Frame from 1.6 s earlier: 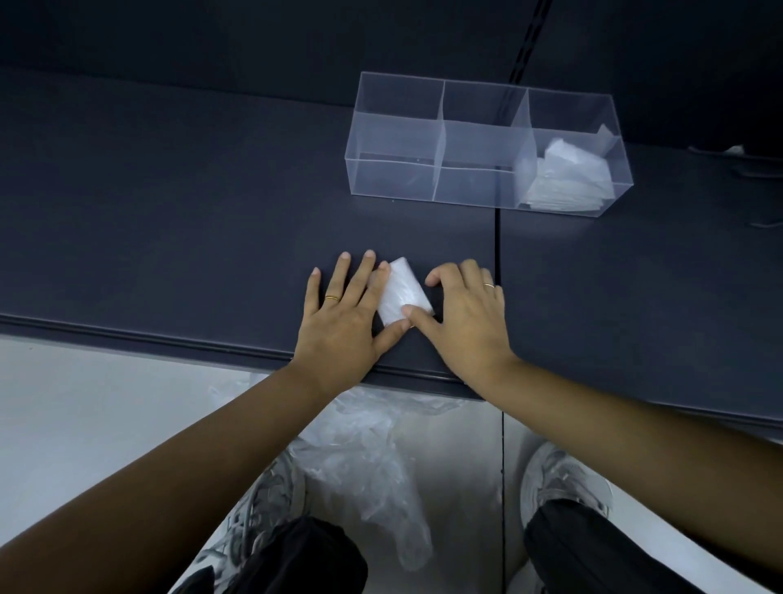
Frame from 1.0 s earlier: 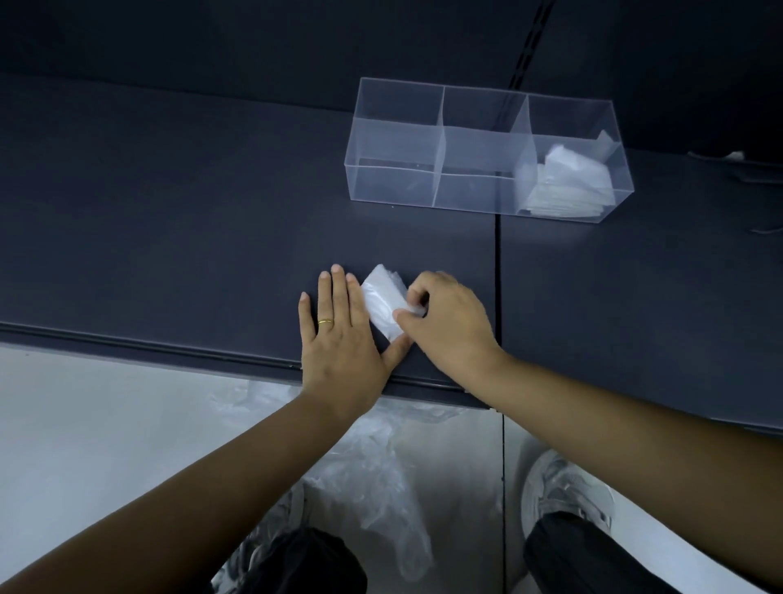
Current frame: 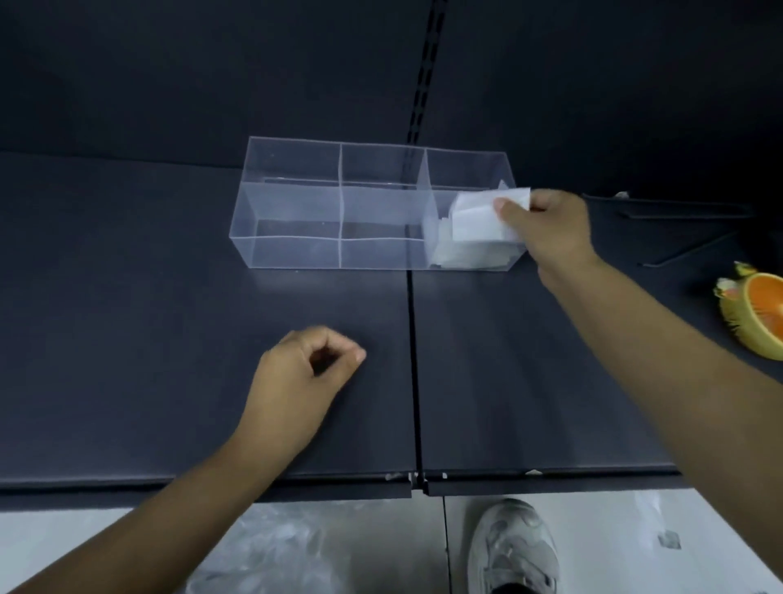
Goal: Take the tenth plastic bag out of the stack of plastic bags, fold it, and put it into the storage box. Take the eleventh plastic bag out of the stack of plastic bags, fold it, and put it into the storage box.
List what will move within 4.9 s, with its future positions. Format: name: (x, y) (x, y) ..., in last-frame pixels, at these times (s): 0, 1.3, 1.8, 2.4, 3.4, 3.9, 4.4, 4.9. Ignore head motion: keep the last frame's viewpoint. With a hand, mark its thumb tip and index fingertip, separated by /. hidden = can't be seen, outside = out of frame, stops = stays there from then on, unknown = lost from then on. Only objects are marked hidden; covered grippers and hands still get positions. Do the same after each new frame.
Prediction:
translucent white plastic bag: (269, 566) outside (341, 588) (359, 456) (379, 498) (296, 457) (299, 416) (279, 395)
left hand: (359, 355)/(360, 363) (261, 475)/(247, 404) (316, 545)/(328, 516) (296, 440)/(295, 432) (272, 362)/(267, 356) (258, 381)/(241, 388) (172, 352)/(157, 373) (195, 364)/(204, 325)
right hand: (495, 201)/(498, 205) outside/(339, 562) (359, 450)/(369, 457) (426, 380)/(453, 346) (440, 364)/(432, 358) (442, 373)/(446, 354) (433, 355)/(452, 364) (349, 317)/(365, 252)

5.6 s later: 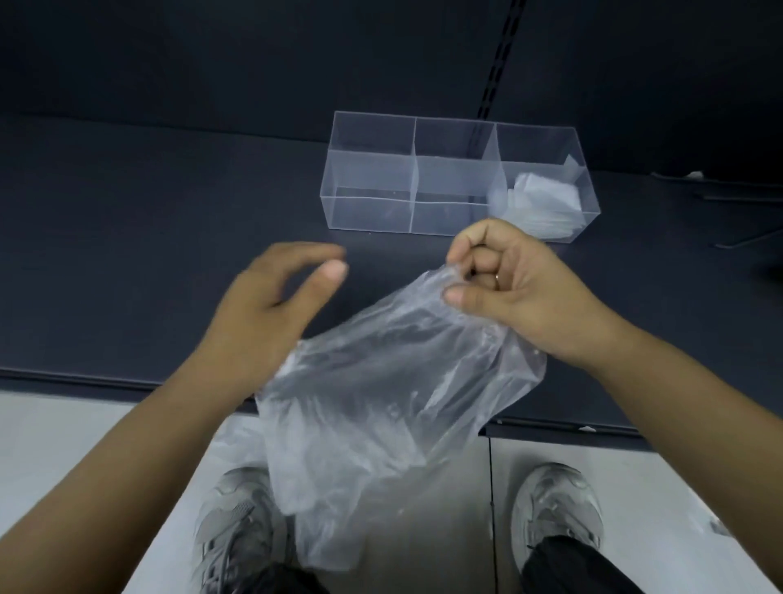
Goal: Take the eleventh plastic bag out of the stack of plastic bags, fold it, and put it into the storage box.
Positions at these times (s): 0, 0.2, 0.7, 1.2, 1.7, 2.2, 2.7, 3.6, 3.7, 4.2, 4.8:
translucent white plastic bag: (391, 398) (400, 410) (393, 402) (352, 386) (337, 382) (355, 352) (350, 352) (353, 317) (348, 317) (370, 332) (367, 330)
left hand: (340, 264)/(350, 251) (423, 284)/(425, 288) (398, 278)/(407, 281) (272, 274)/(288, 285) (287, 267)/(286, 279) (269, 255)/(271, 267) (247, 306)/(261, 326) (239, 356)/(249, 366) (235, 359)/(247, 370) (258, 365)/(265, 393) (270, 392)/(278, 423)
right hand: (443, 295)/(453, 270) (429, 304)/(434, 274) (430, 297)/(436, 274) (522, 271)/(523, 272) (471, 302)/(472, 302) (532, 268)/(526, 248) (458, 388)/(443, 377) (511, 366)/(513, 364) (515, 368)/(512, 351) (566, 354)/(561, 354) (576, 347)/(574, 343)

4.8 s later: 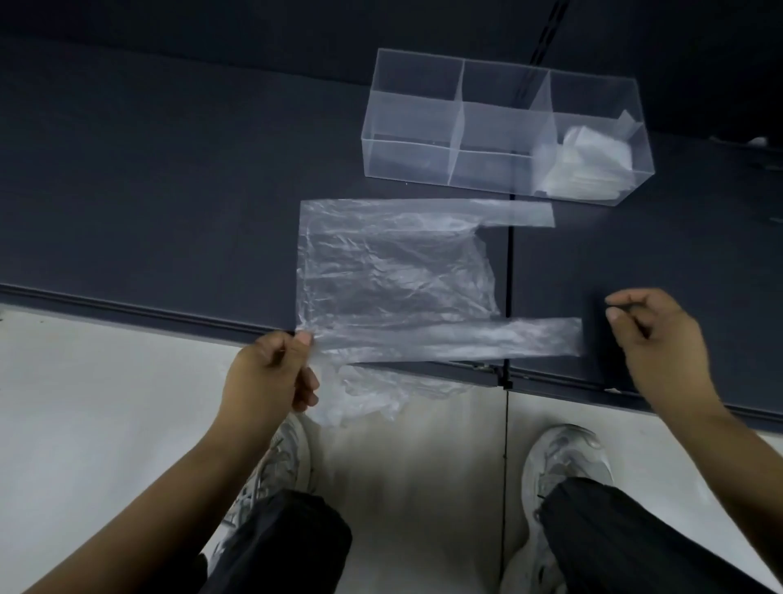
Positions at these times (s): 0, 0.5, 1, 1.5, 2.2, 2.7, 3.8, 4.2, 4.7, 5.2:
translucent white plastic bag: (401, 279) (387, 283) (380, 287) (386, 285) (380, 289) (374, 286) (381, 287) (382, 267) (392, 266) (408, 266)
left hand: (305, 332)/(312, 362) (307, 308)/(296, 355) (250, 293)/(238, 326) (345, 266)/(323, 215) (316, 318)/(297, 273) (284, 361)/(306, 334) (262, 276)/(278, 295) (292, 216)/(293, 240) (344, 248)/(347, 229) (374, 291)/(349, 235)
right hand: (611, 311)/(609, 307) (408, 296)/(410, 255) (426, 318)/(443, 256) (424, 246)/(446, 199) (445, 319)/(462, 268) (408, 389)/(401, 338) (535, 321)/(532, 322) (531, 233)/(534, 254) (528, 233)/(539, 249) (360, 277)/(364, 232)

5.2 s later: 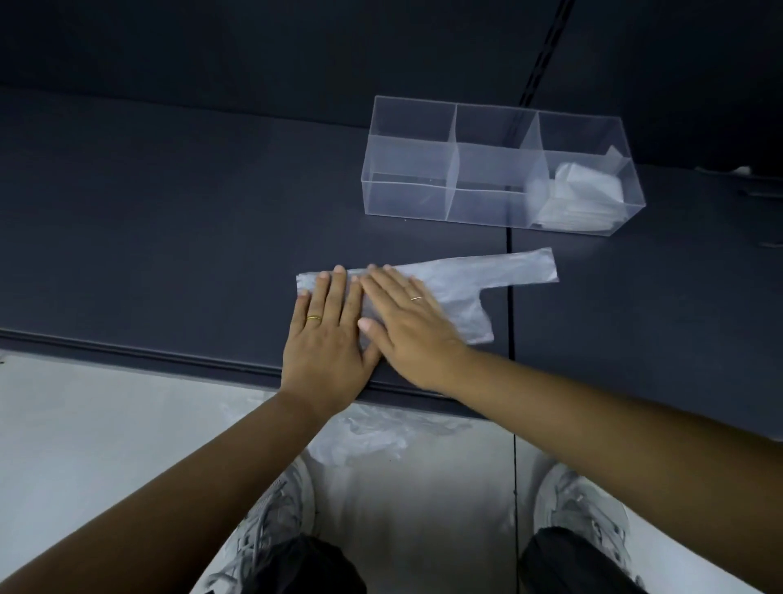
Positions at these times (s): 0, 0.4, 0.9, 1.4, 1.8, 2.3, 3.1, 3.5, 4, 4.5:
translucent white plastic bag: (410, 301) (403, 309) (399, 307) (401, 310) (402, 303) (403, 299) (421, 296) (421, 296) (443, 325) (452, 317)
left hand: (377, 328)/(351, 272) (356, 333)/(302, 279) (399, 372)/(384, 307) (361, 347)/(373, 324) (346, 341)/(356, 331) (305, 297)/(318, 279) (387, 356)/(370, 306) (387, 356)/(370, 306) (473, 393)/(460, 299) (484, 302)/(508, 302)
right hand: (363, 314)/(366, 269) (498, 282)/(515, 238) (475, 338)/(477, 340) (426, 380)/(428, 290) (457, 319)/(450, 321) (466, 280)/(467, 298) (474, 330)/(483, 266) (535, 273)/(535, 263) (573, 355)/(570, 341) (546, 253)/(476, 289)

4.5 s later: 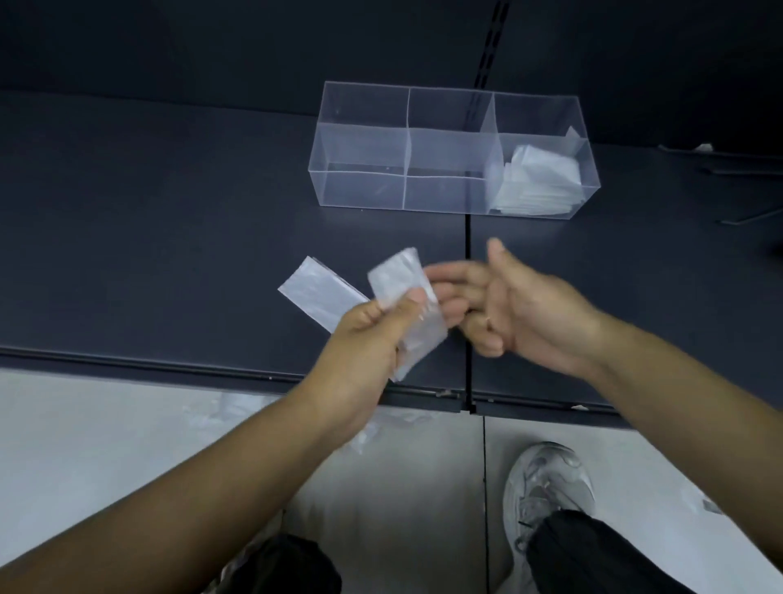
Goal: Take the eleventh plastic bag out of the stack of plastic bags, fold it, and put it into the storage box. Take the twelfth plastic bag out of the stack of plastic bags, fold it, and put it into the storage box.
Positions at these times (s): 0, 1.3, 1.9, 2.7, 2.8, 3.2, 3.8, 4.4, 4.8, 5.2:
translucent white plastic bag: (394, 309) (369, 310) (372, 310) (357, 307) (355, 309) (370, 308) (444, 156) (446, 185) stops
translucent white plastic bag: hidden hidden hidden hidden hidden hidden hidden (309, 429) (309, 429) (338, 494)
left hand: (424, 292)/(452, 291) (357, 312)/(377, 323) (359, 308)/(353, 272) (372, 331)/(315, 275) (375, 335)/(312, 281) (364, 298)/(327, 252) (371, 205)/(361, 159) (327, 299)/(305, 254) (304, 319)/(288, 273) (301, 318)/(287, 272)
right hand: (487, 239)/(422, 279) (402, 343)/(383, 304) (368, 305)/(378, 306) (370, 308)/(388, 309) (362, 312)/(380, 313) (378, 294)/(383, 261) (470, 150)/(478, 158) (409, 204)/(423, 206) (375, 475)/(325, 402) (357, 469)/(351, 470)

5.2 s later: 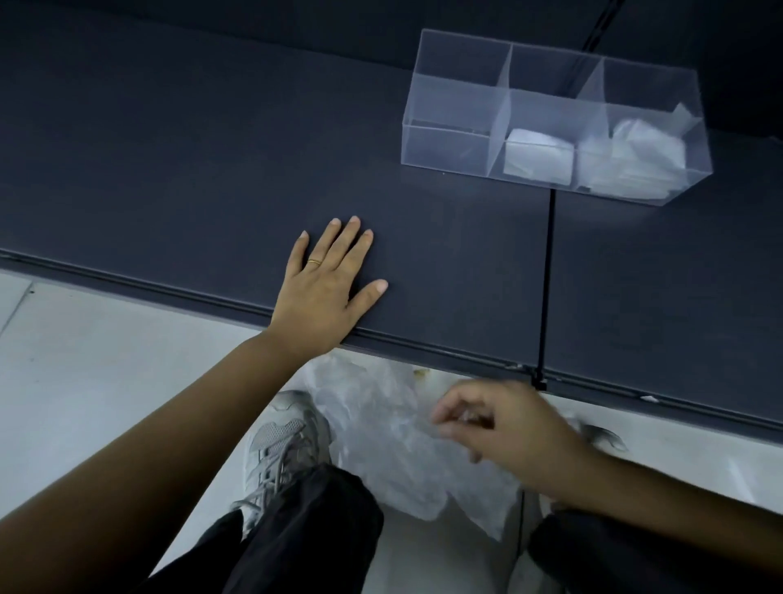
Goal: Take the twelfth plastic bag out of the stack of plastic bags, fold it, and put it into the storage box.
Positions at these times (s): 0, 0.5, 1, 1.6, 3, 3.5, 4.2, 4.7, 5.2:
translucent white plastic bag: (422, 447) (433, 448) (520, 365) (485, 300) (502, 309) (417, 280) (422, 275) (457, 263) (486, 262)
crumpled translucent plastic bag: (355, 416) (437, 424) stops
left hand: (382, 276)/(366, 228) (437, 346)/(426, 277) (432, 282)/(465, 293) (418, 248)/(422, 264) (392, 202)/(375, 185) (379, 191)/(377, 217) (346, 185)/(352, 202) (384, 293)/(388, 316) (368, 291)/(370, 313)
right hand: (433, 427)/(432, 426) (498, 482)/(458, 395) (558, 281)/(557, 287) (537, 284)/(540, 278) (579, 182)/(562, 210) (589, 200)/(577, 217) (618, 214)/(624, 200) (536, 352)/(548, 318) (622, 281)/(594, 309)

